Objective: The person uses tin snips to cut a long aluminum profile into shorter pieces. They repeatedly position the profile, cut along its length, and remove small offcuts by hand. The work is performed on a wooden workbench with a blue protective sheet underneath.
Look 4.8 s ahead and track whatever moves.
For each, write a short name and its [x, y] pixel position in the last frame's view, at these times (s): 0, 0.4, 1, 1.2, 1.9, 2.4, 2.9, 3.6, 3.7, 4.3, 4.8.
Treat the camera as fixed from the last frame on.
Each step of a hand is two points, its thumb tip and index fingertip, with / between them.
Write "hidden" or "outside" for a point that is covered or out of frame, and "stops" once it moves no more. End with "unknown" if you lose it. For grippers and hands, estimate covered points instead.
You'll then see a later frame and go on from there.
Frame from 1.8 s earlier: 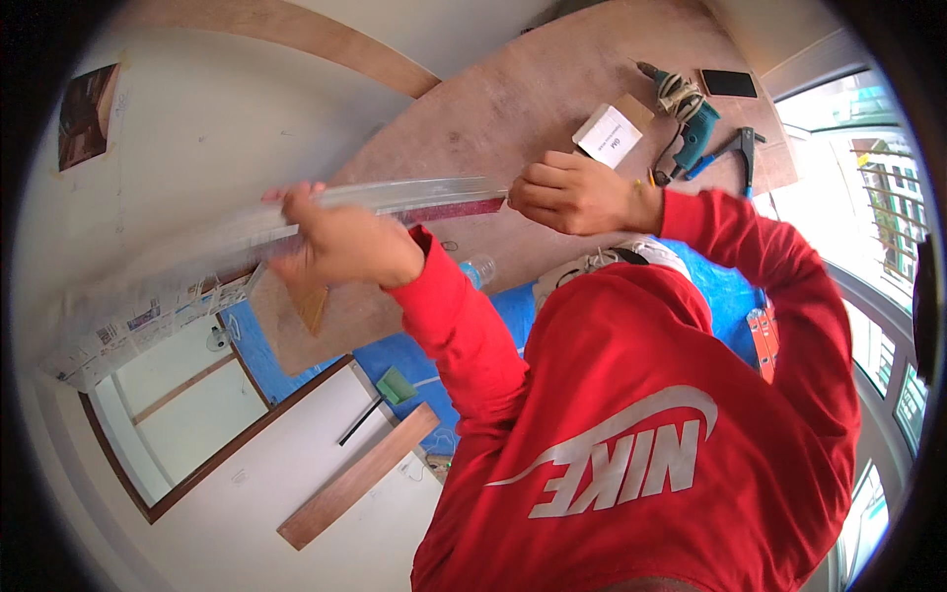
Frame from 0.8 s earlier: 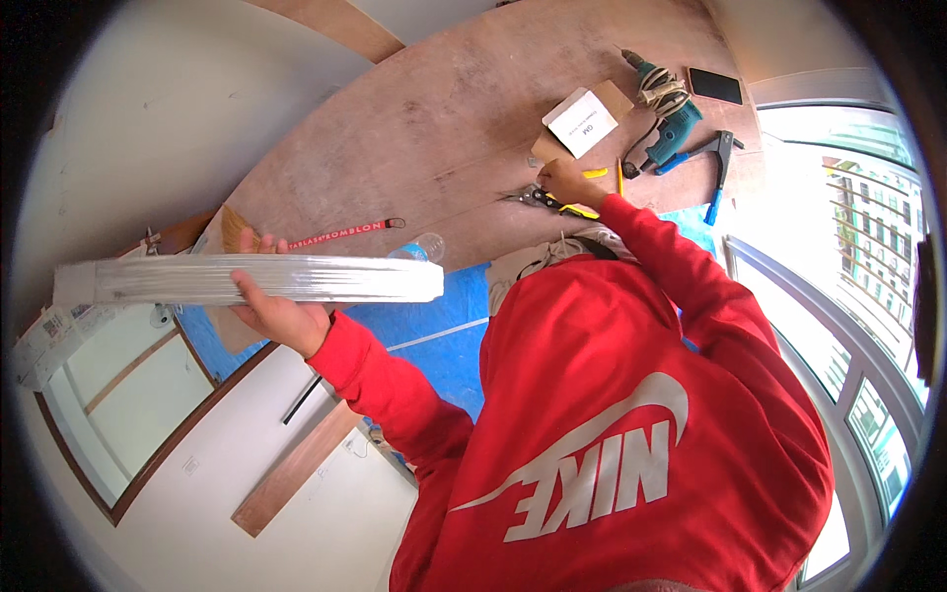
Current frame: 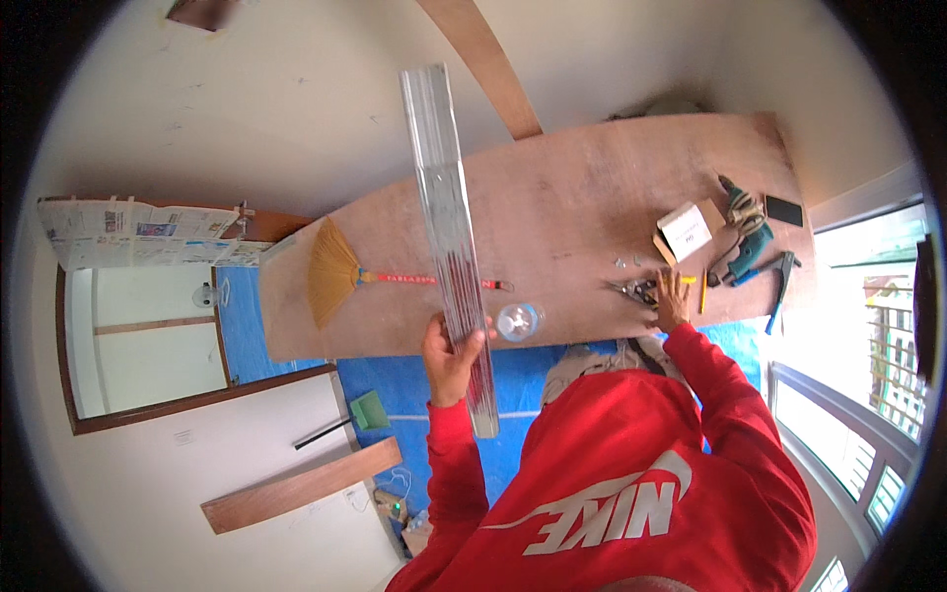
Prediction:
long silver metal channel profile: [453, 252] [445, 270] [573, 303] [606, 316] [672, 350] [648, 289] [689, 302] [678, 340] [676, 343] [669, 366] [673, 367]
yellow and black tin snips: [645, 292] [641, 304] [707, 383] [779, 428] [775, 432] [713, 444] [715, 437] [727, 436] [730, 439] [726, 440] [719, 447]
left hand: [481, 331]/[466, 315] [468, 366]/[443, 346] [515, 419]/[516, 382] [540, 441]/[544, 401] [674, 403]/[664, 366] [621, 345]/[615, 265] [687, 366]/[649, 276] [672, 405]/[628, 313] [672, 407]/[625, 318] [664, 424]/[618, 344] [663, 425]/[627, 329]
right hand: [649, 325]/[662, 271] [643, 326]/[659, 301] [679, 418]/[674, 314] [704, 445]/[730, 327] [705, 459]/[727, 361] [665, 483]/[683, 406] [661, 457]/[698, 375] [686, 454]/[712, 375] [688, 456]/[713, 375] [693, 453]/[712, 384] [682, 459]/[708, 386]

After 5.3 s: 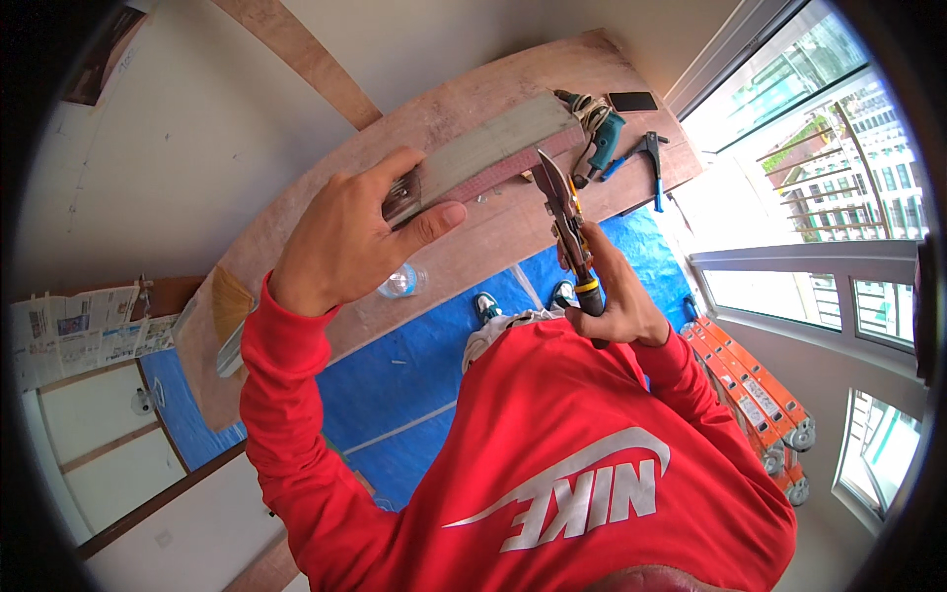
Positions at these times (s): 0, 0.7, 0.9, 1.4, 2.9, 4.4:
long silver metal channel profile: [462, 164] [436, 173] [437, 181] [447, 211] [446, 241] [433, 210]
yellow and black tin snips: [571, 237] [541, 242] [542, 251] [539, 271] [530, 288] [531, 254]
left hand: [466, 216]/[415, 169] [440, 215]/[395, 173] [443, 219]/[402, 181] [451, 240]/[412, 213] [454, 265]/[416, 251] [410, 244]/[394, 217]
right hand: [578, 312]/[561, 237] [539, 311]/[531, 258] [546, 319]/[527, 265] [544, 341]/[530, 295] [537, 372]/[532, 294] [537, 325]/[529, 293]

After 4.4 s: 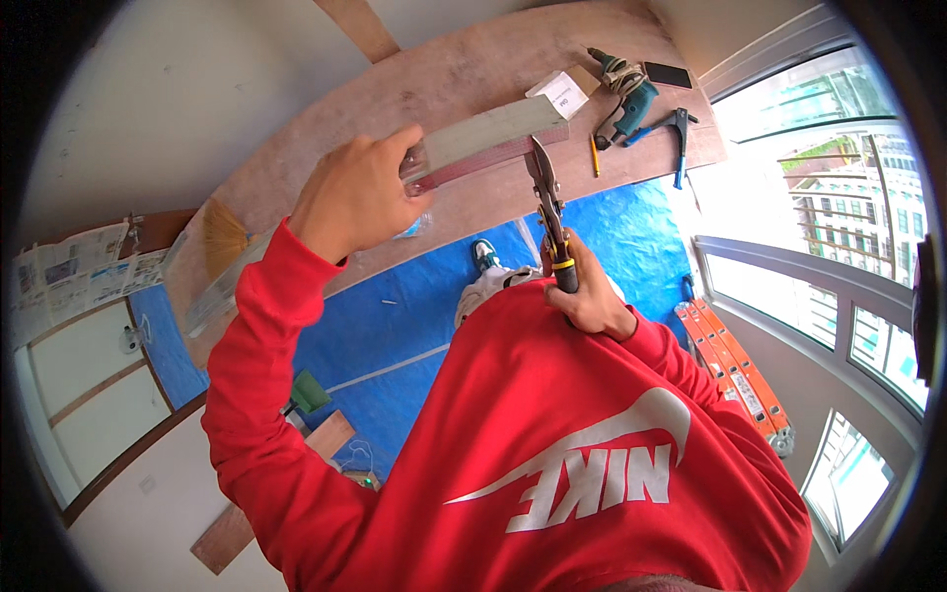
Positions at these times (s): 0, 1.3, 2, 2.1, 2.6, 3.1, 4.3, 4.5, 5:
long silver metal channel profile: [456, 151] [445, 140] [445, 135] [441, 133] [410, 117] [409, 131] [409, 173] stops
yellow and black tin snips: [552, 212] [546, 199] [550, 201] [549, 200] [565, 206] [539, 196] [557, 219] [545, 218] [542, 209]
left hand: [426, 186]/[411, 154] [459, 174]/[399, 166] [456, 172]/[396, 163] [453, 171]/[395, 152] [428, 144]/[367, 149] [424, 165]/[364, 157] [422, 204]/[378, 207] [423, 207]/[374, 210] [422, 198]/[379, 208]
right hand: [550, 287]/[545, 252] [550, 266]/[548, 245] [564, 281]/[555, 247] [563, 280]/[550, 245] [576, 285]/[569, 245] [564, 280]/[553, 233] [577, 289]/[562, 220] [568, 290]/[552, 219] [569, 287]/[555, 233]

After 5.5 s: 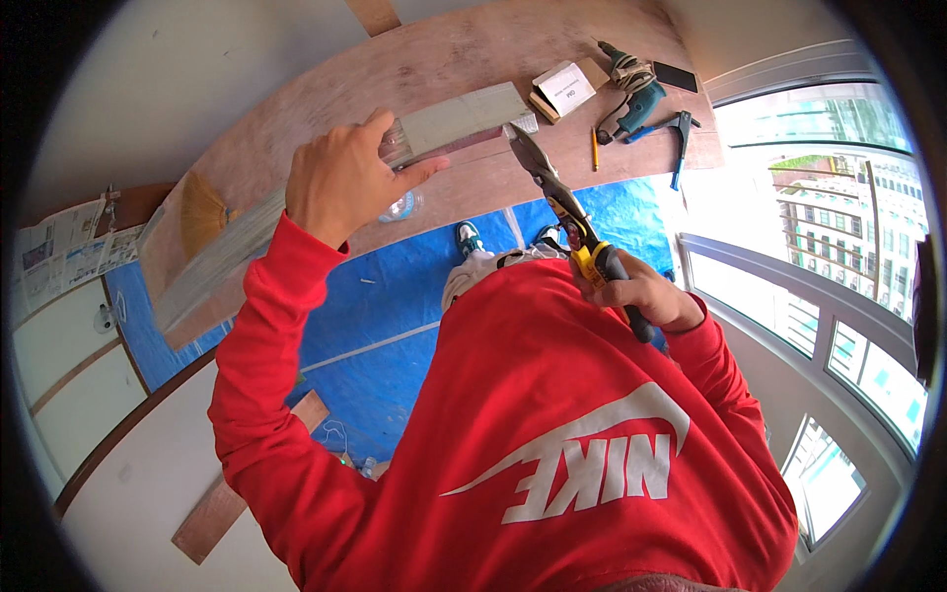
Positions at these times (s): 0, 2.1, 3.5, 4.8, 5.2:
long silver metal channel profile: [426, 132] [422, 146] [431, 148] [394, 161] [398, 167]
yellow and black tin snips: [577, 226] [551, 208] [555, 204] [534, 201] [525, 207]
left hand: [444, 166]/[380, 153] [443, 162]/[387, 188] [456, 178]/[390, 175] [390, 129]/[378, 196] [392, 143]/[379, 203]
right hand: [598, 303]/[582, 290] [563, 280]/[559, 224] [569, 282]/[574, 238] [551, 269]/[551, 230] [538, 267]/[546, 239]

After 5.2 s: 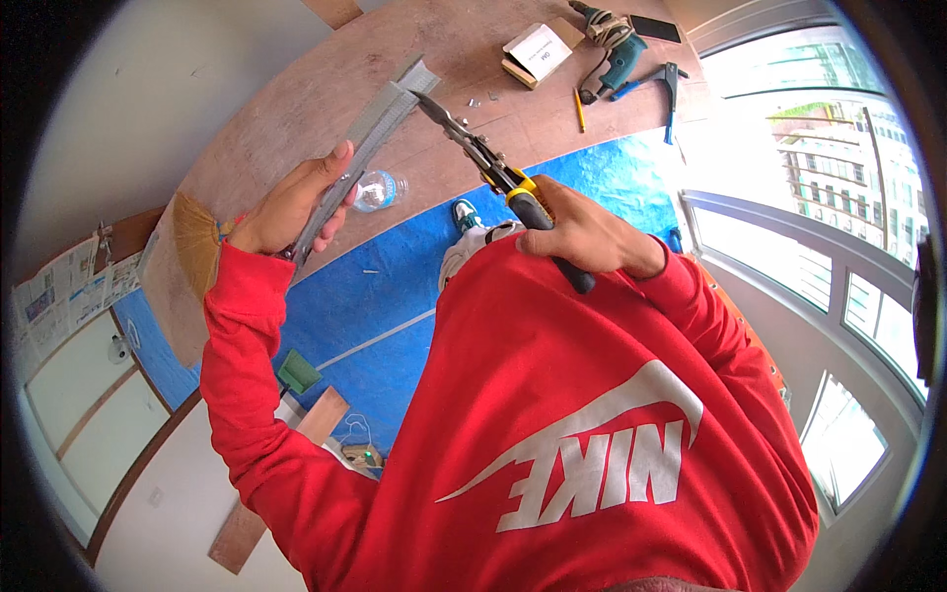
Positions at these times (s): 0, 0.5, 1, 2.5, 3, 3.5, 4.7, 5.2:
long silver metal channel profile: [355, 157] [356, 147] [364, 143] [385, 160] [393, 175] [367, 151] [375, 142] [329, 162]
yellow and black tin snips: [500, 178] [488, 177] [490, 174] [495, 201] [498, 215] [471, 192] [484, 173] [454, 169]
left hand: [343, 135]/[344, 197] [337, 136]/[339, 197] [346, 132]/[347, 194] [377, 167]/[355, 211] [387, 187]/[357, 224] [360, 167]/[329, 216] [368, 155]/[334, 201] [333, 139]/[326, 191]
right hand: [520, 241]/[529, 209] [511, 240]/[528, 220] [511, 239]/[528, 217] [519, 265]/[527, 242] [518, 277]/[526, 261] [494, 265]/[498, 233] [506, 247]/[511, 217] [481, 226]/[491, 223]

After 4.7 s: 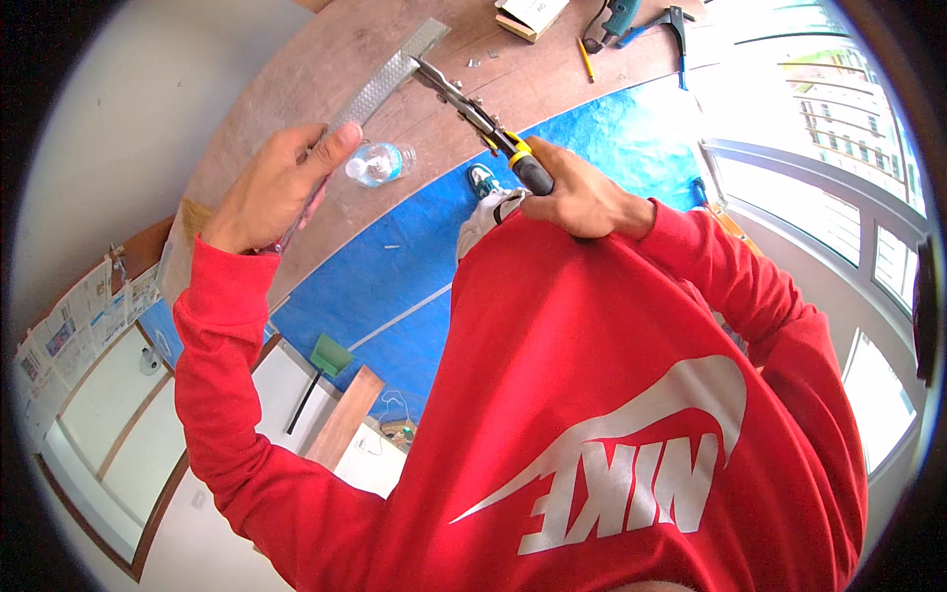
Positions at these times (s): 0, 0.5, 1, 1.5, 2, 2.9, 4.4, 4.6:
long silver metal channel profile: [360, 111] [319, 141] [335, 145] [368, 126] [356, 155] [354, 152] [362, 175] [369, 163]
yellow and black tin snips: [488, 130] [456, 130] [482, 134] [482, 130] [504, 121] [526, 130] [539, 126] [528, 119]
left hand: [350, 125]/[326, 180] [319, 117]/[321, 172] [323, 135]/[341, 188] [365, 116]/[366, 146] [349, 101]/[377, 162] [399, 154]/[385, 186] [413, 189]/[400, 216] [418, 179]/[406, 188]
right hand: [521, 207]/[525, 174] [493, 187]/[504, 183] [525, 199]/[536, 186] [523, 197]/[537, 190] [545, 188]/[547, 158] [581, 209]/[568, 167] [598, 201]/[574, 162] [584, 194]/[559, 158]

